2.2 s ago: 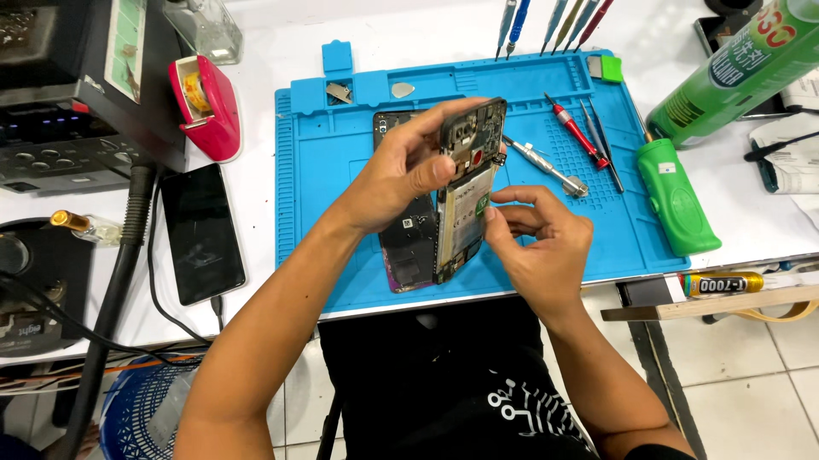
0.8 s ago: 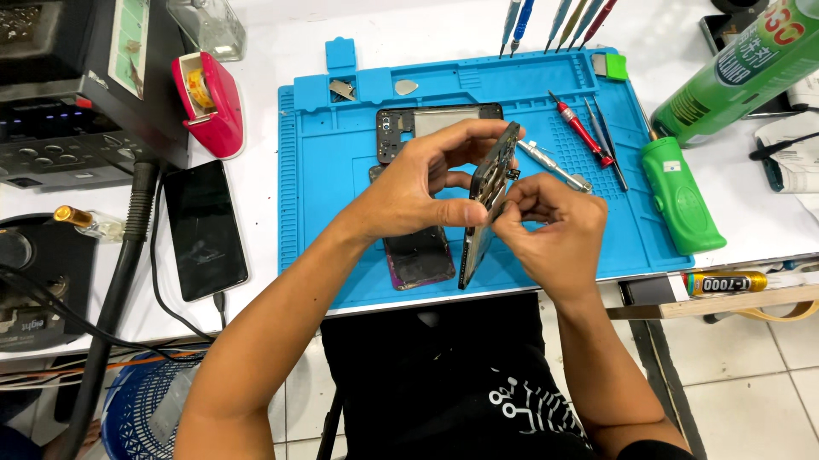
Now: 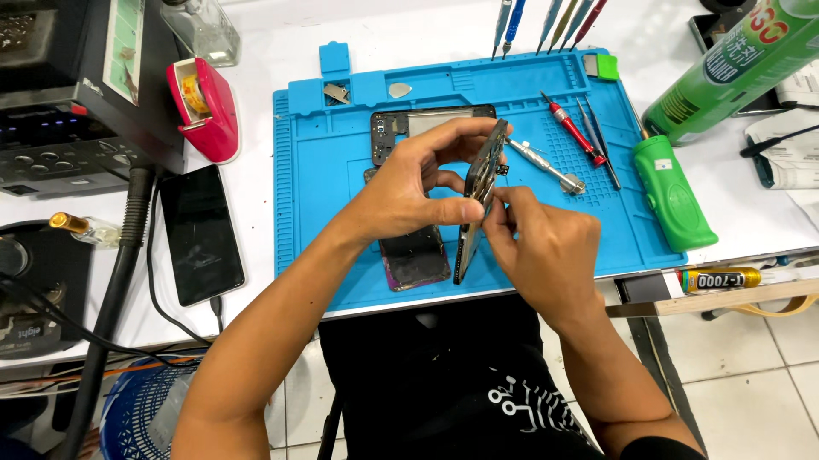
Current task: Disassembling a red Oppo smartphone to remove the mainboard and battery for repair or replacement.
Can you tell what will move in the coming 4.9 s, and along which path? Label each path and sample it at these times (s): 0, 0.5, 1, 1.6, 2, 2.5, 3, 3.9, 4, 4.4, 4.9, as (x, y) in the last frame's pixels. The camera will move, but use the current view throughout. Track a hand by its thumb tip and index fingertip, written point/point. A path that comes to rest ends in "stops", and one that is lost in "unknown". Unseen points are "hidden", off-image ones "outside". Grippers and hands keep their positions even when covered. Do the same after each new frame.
opened Oppo phone body with battery and mainboard: (480, 201) (475, 201) (462, 195) (473, 194) (464, 192) (506, 156) (523, 162) (510, 198) (510, 201) (506, 208) (515, 174)
left hand: (480, 219)/(503, 124) (473, 216)/(503, 124) (451, 183)/(493, 121) (470, 199)/(490, 116) (460, 181)/(490, 121) (435, 103)/(480, 106) (471, 149)/(491, 127) (482, 201)/(465, 177) (485, 204)/(462, 182) (489, 213)/(459, 190) (484, 186)/(462, 175)
right hand: (504, 199)/(501, 196) (502, 195)/(497, 201) (484, 195)/(490, 187) (493, 190)/(494, 190) (494, 195)/(496, 199) (489, 210)/(490, 185) (496, 207)/(507, 188) (520, 223)/(509, 190) (519, 225)/(505, 192) (525, 229)/(501, 191) (517, 214)/(505, 187)

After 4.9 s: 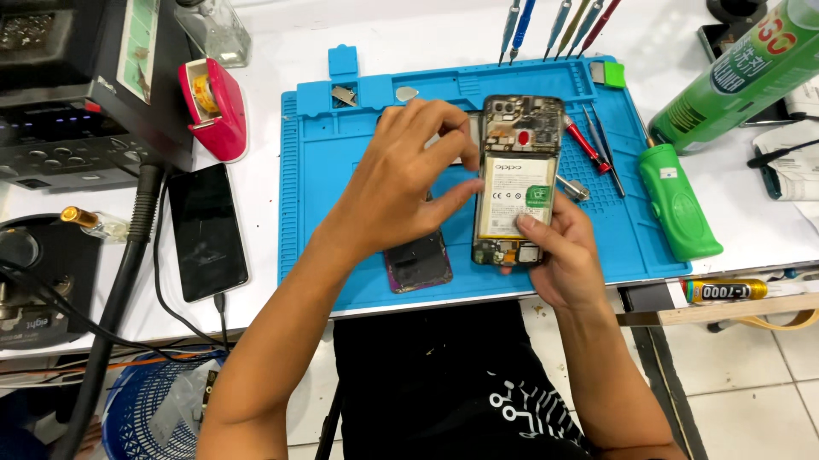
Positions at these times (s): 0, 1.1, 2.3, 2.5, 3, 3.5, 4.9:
opened Oppo phone body with battery and mainboard: (518, 181) (548, 182) (531, 181) stops
left hand: (486, 194)/(465, 182) (471, 211)/(469, 214) (468, 209)/(470, 197) (465, 208)/(469, 200) (474, 214)/(466, 204) (473, 201)/(464, 215) (496, 247)/(491, 234)
right hand: (519, 221)/(508, 194) (492, 242)/(529, 199) (482, 249)/(511, 199) (483, 245)/(507, 200) (485, 246)/(511, 195) (491, 240)/(512, 203) (517, 232)/(519, 227)

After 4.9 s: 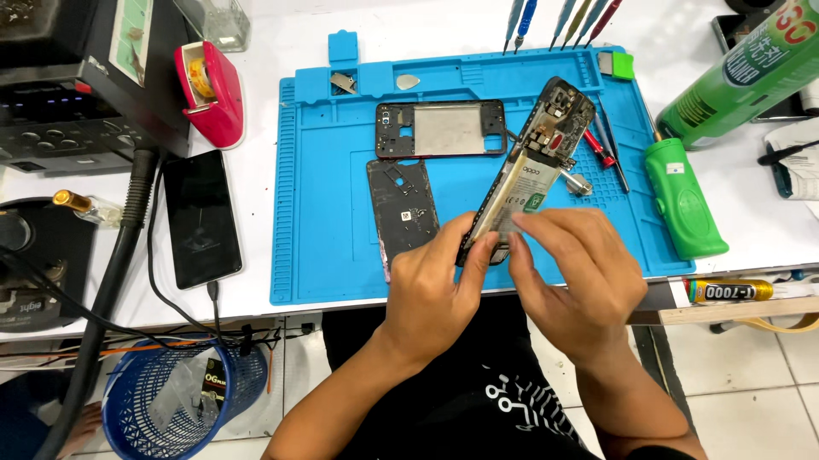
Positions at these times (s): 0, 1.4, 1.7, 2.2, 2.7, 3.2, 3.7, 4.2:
opened Oppo phone body with battery and mainboard: (527, 172) (486, 184) (492, 183) (501, 184) (499, 183) (493, 182) (494, 189) (485, 195)
left hand: (491, 237)/(486, 224) (478, 235)/(464, 217) (480, 248)/(471, 222) (483, 247)/(479, 219) (487, 244)/(478, 220) (484, 242)/(472, 217) (482, 241)/(471, 219) (463, 237)/(456, 217)
right hand: (513, 223)/(515, 217) (481, 216)/(476, 212) (491, 216)/(489, 222) (496, 211)/(499, 225) (489, 210)/(495, 205) (497, 200)/(494, 206) (517, 185)/(510, 195) (582, 204)/(562, 198)

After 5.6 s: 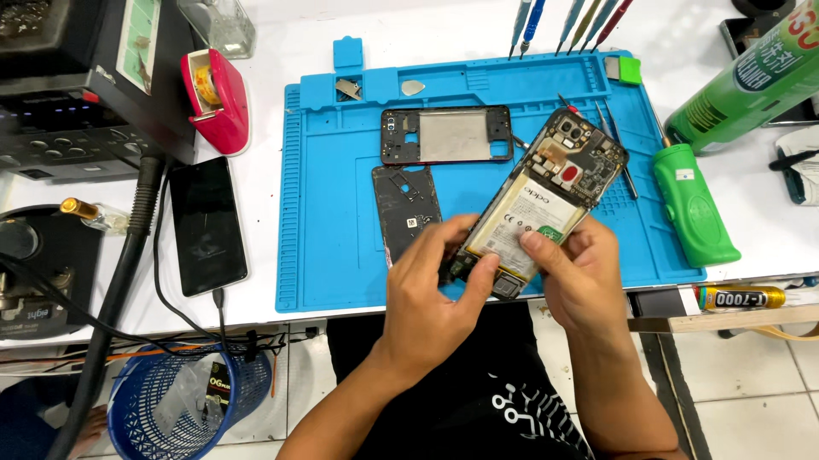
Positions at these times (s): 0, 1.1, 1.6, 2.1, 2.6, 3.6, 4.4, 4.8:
opened Oppo phone body with battery and mainboard: (540, 204) (546, 219) (530, 232) (529, 228) (532, 225) (428, 207) (487, 175) (430, 86)
silver metal screwdriver: (560, 170) (560, 170) (560, 170) (560, 170) (560, 170) (560, 170) (574, 168) (546, 156)
left hand: (488, 251)/(478, 227) (471, 228)/(468, 235) (483, 238)/(476, 245) (470, 220)/(466, 237) (465, 209)/(458, 223) (388, 189)/(387, 199) (505, 141)/(480, 149) (413, 45)/(397, 56)
right hand: (530, 236)/(527, 208) (512, 250)/(527, 231) (503, 259)/(516, 241) (494, 257)/(507, 241) (501, 251)/(515, 235) (561, 229)/(552, 214) (594, 195)/(593, 192) (586, 231)/(564, 219)

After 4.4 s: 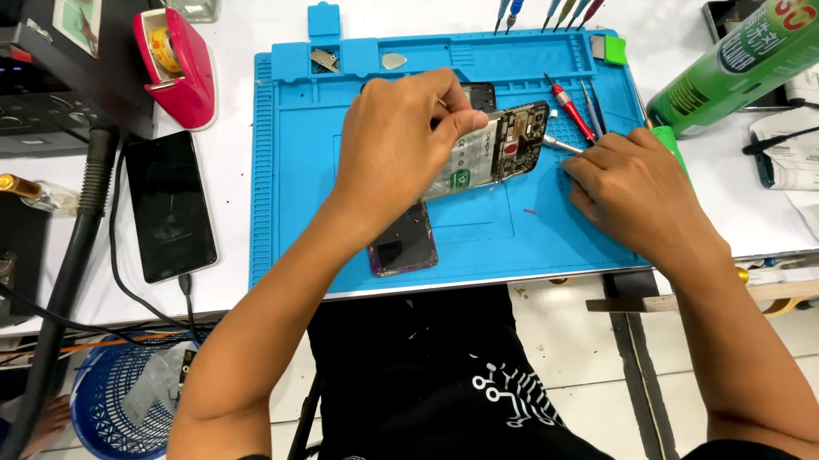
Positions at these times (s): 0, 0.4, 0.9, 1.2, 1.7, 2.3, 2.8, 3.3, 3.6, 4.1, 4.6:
opened Oppo phone body with battery and mainboard: (471, 153) (411, 56) (331, 48) (322, 46) (329, 60) (512, 181) (513, 196) (512, 197) (511, 197) (513, 211) (506, 189)
tiny red phone side button: (530, 211) (530, 211) (505, 196) (491, 188) (438, 118) (438, 118) (438, 118) (438, 118) (438, 118) (438, 118) hidden
silver metal screwdriver: (561, 146) (539, 131) stops
left hand: (491, 116)/(465, 125) (394, 8)/(376, 20) outside outside/(241, 45) outside/(263, 11) (528, 142)/(509, 149) (507, 168)/(520, 165) (499, 160)/(521, 136) (506, 159)/(522, 141) (499, 166)/(519, 152) (497, 147)/(512, 124)
right hand: (576, 176)/(576, 173) (568, 212)/(547, 200) (533, 208)/(534, 205) (492, 181)/(496, 175) (473, 79)/(467, 73) (599, 154)/(588, 159) (559, 170)/(548, 171) (556, 160)/(535, 169) (558, 157)/(526, 166) (525, 170)/(520, 167) (516, 155)/(517, 130)

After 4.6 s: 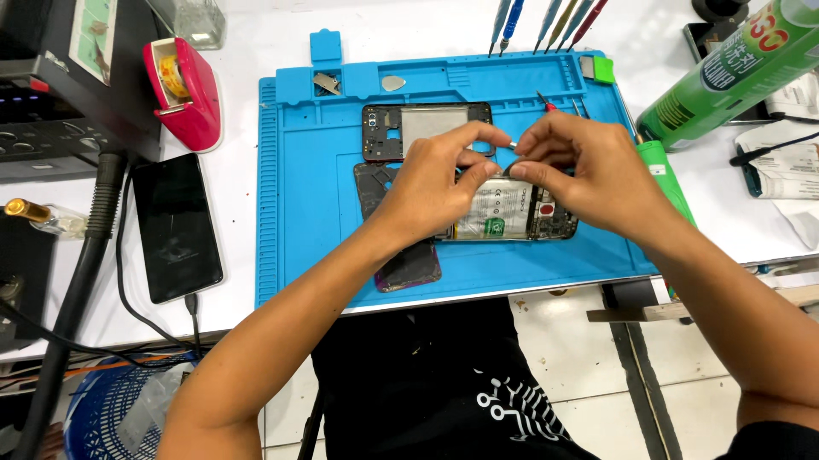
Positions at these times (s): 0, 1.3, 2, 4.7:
opened Oppo phone body with battery and mainboard: (505, 208) (488, 205) (478, 206) (470, 210)
green contact cleaner spray can: (726, 73) hidden (686, 254) (760, 85)
left hand: (495, 169)/(509, 147) (491, 150)/(488, 167) (488, 149)/(486, 165) (477, 153)/(481, 172)

